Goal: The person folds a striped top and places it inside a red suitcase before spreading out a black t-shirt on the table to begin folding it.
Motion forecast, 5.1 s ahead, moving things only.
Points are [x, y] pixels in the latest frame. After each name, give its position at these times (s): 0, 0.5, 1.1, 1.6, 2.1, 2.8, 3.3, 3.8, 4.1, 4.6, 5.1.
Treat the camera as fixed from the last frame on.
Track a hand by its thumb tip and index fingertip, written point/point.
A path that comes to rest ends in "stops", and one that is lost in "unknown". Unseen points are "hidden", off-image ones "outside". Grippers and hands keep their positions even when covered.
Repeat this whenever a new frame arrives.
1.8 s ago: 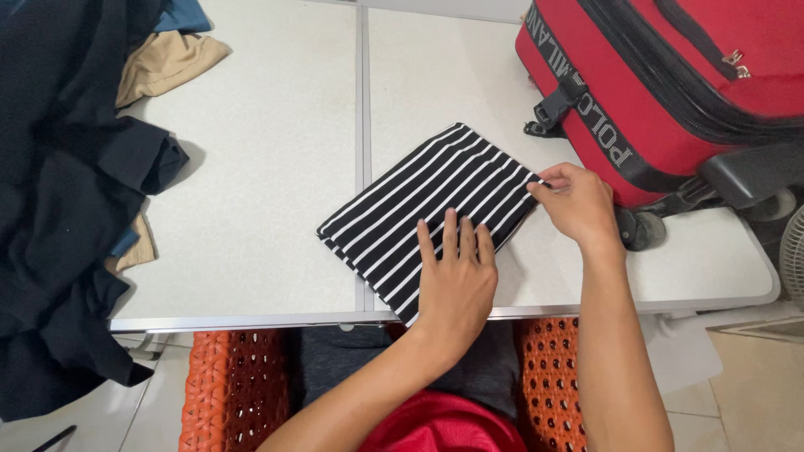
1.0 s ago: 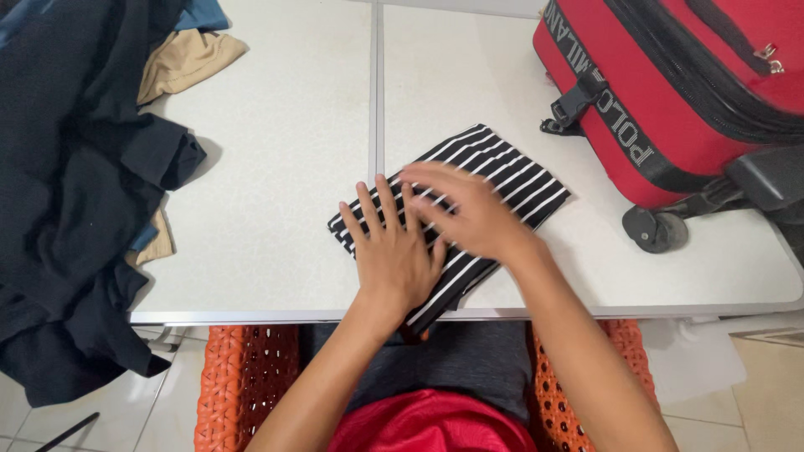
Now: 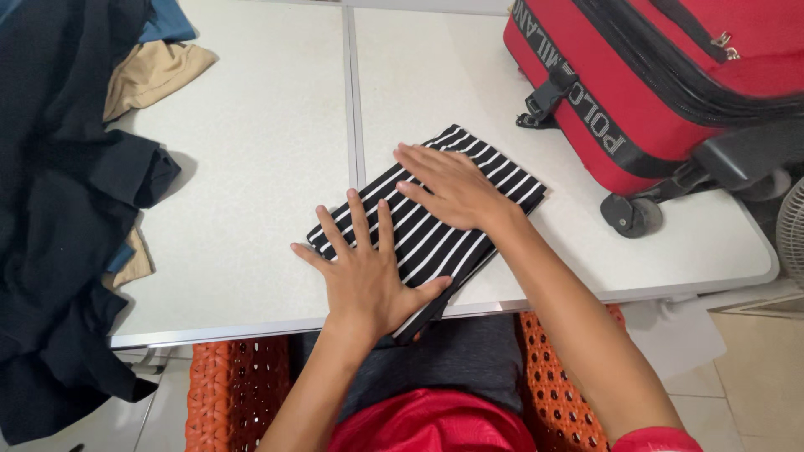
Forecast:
black and white striped top: [427, 226] [417, 229] [405, 212] [398, 212] [399, 215] [392, 213] [413, 200] [412, 193] [414, 196] [416, 199] [440, 208]
left hand: [448, 286]/[379, 206] [410, 294]/[368, 190] [341, 259]/[335, 216] [287, 234]/[277, 225] [285, 235]/[276, 225] [498, 299]/[472, 250] [401, 284]/[406, 258] [385, 295]/[404, 277] [381, 297]/[402, 278] [404, 312]/[424, 294] [356, 207]/[370, 179]
right hand: [401, 188]/[400, 153] [477, 171]/[493, 140] [511, 263]/[516, 233] [509, 252]/[515, 239] [515, 265]/[515, 256] [502, 234]/[482, 206] [497, 267]/[489, 250] [509, 263]/[505, 252] [512, 270]/[507, 259] [503, 261]/[500, 247] [473, 295]/[471, 275]

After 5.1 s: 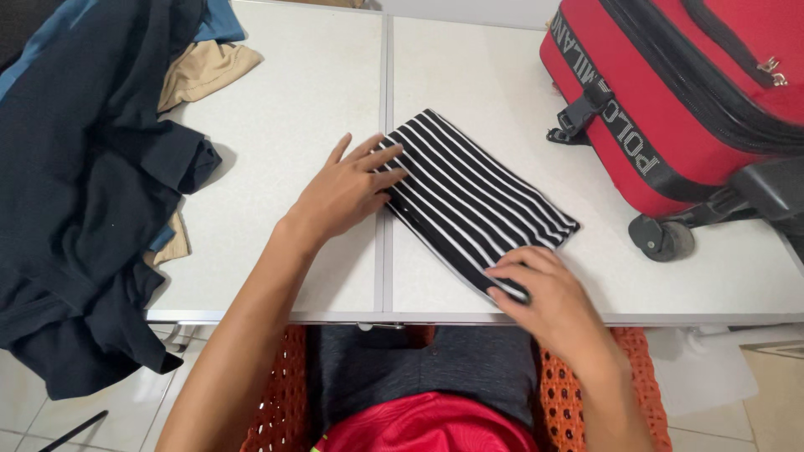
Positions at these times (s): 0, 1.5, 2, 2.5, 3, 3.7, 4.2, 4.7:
black and white striped top: [469, 203] [473, 198] [482, 195] [462, 208] [453, 194] [448, 209] [423, 197] [419, 102]
left hand: [387, 196]/[403, 171] [396, 205]/[404, 197] [390, 193]/[399, 188] [431, 197]/[426, 193] [449, 181]/[413, 135] [427, 195]/[392, 143] [392, 183]/[364, 130] [384, 94]/[354, 52]
right hand: [495, 290]/[493, 271] [556, 270]/[551, 249] [549, 284]/[546, 267] [504, 218]/[505, 193] [474, 176]/[501, 143] [487, 198]/[521, 165] [471, 186]/[500, 152] [455, 97]/[477, 69]

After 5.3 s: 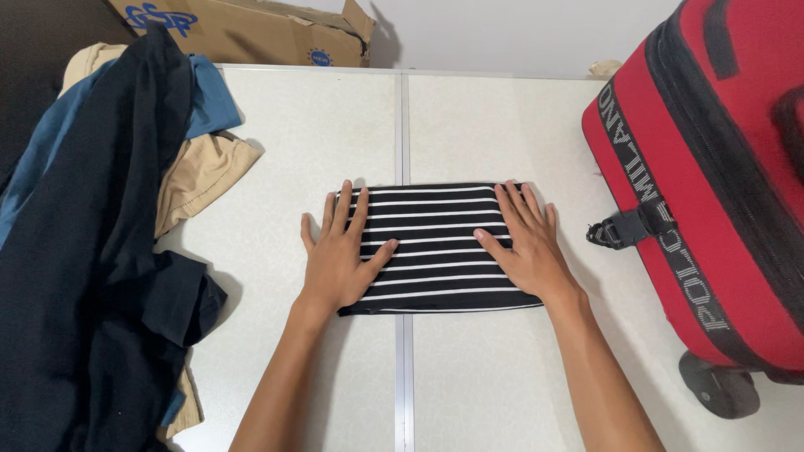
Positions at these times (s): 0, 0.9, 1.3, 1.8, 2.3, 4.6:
red suitcase: [716, 195] [716, 195] [769, 212] [773, 220] [781, 221] [733, 223]
left hand: [395, 244]/[363, 191] [635, 241]/[672, 183] [739, 242]/outside [764, 243]/outside outside [447, 238]/[422, 196]

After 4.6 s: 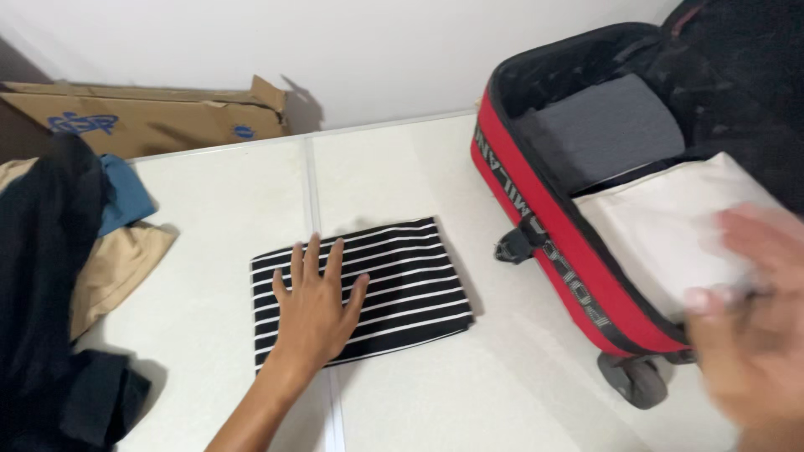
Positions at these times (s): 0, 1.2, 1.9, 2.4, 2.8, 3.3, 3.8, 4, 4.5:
black and white striped top: [362, 295] [372, 352] [388, 364] [430, 349] [655, 125] [647, 123] [638, 131] [631, 132] [616, 140]
left hand: [364, 277]/[335, 241] [414, 354]/[410, 294] [320, 378]/[290, 349] [329, 371]/[298, 295] [528, 142]/[505, 22] [559, 129]/[573, 44] [567, 173]/[549, 128] [560, 194]/[557, 106] [583, 231]/[605, 118]
right hand: [682, 315]/[742, 247] [412, 367]/[419, 327] [460, 342]/[472, 322] [546, 329]/[544, 297] [802, 65]/outside [711, 83]/[725, 55] [695, 89]/[711, 59] [687, 88]/[700, 62] [636, 112]/[648, 81]

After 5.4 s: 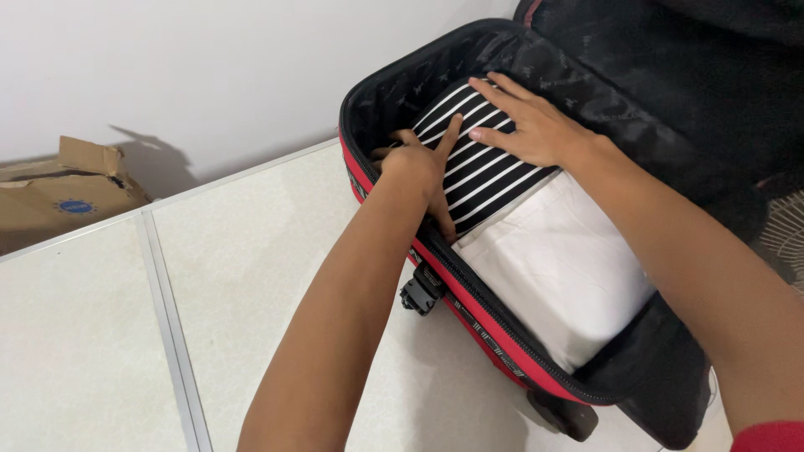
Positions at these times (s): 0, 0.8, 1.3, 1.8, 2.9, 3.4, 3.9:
black and white striped top: [480, 157] [474, 154] [478, 163] [546, 157] stops
red suitcase: [534, 207] [534, 207] [534, 207] [534, 207] [537, 194] [543, 197] [539, 190]
left hand: [447, 246]/[455, 115] [444, 247]/[452, 116] [436, 236]/[450, 122] [494, 233]/[506, 201] [519, 248]/[497, 232] [532, 218]/[506, 192] [537, 212]/[475, 126]
right hand: [474, 135]/[477, 78] [474, 134]/[475, 82] [464, 144]/[480, 91] [719, 168]/[768, 98] outside outside [775, 198]/outside

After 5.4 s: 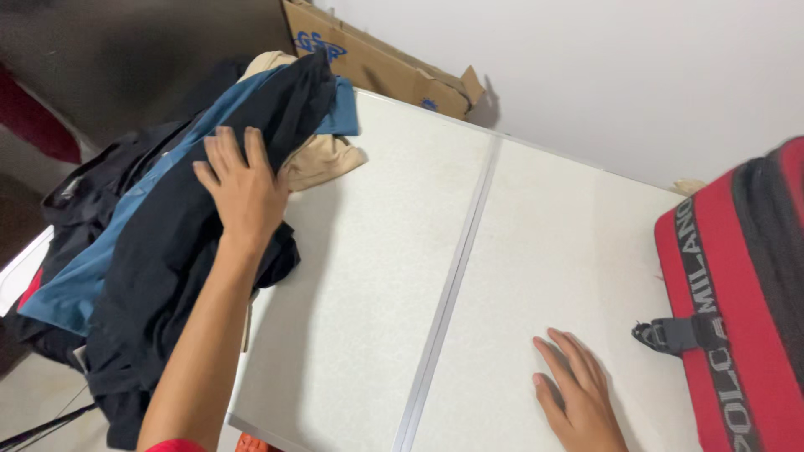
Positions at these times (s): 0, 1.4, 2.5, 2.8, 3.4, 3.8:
black t-shirt: [188, 239] [469, 323] [489, 336] [483, 335] [490, 351] [494, 364]
left hand: [285, 178]/[252, 137] [446, 364]/[482, 292] [441, 280]/[428, 282] [433, 348]/[438, 298] [427, 324]/[430, 323] [417, 362]/[439, 298]
right hand: [539, 380]/[541, 342] [570, 389]/[579, 363] [584, 366]/[604, 344] [484, 374]/[517, 317] [604, 371]/[605, 344] [464, 401]/[479, 369]

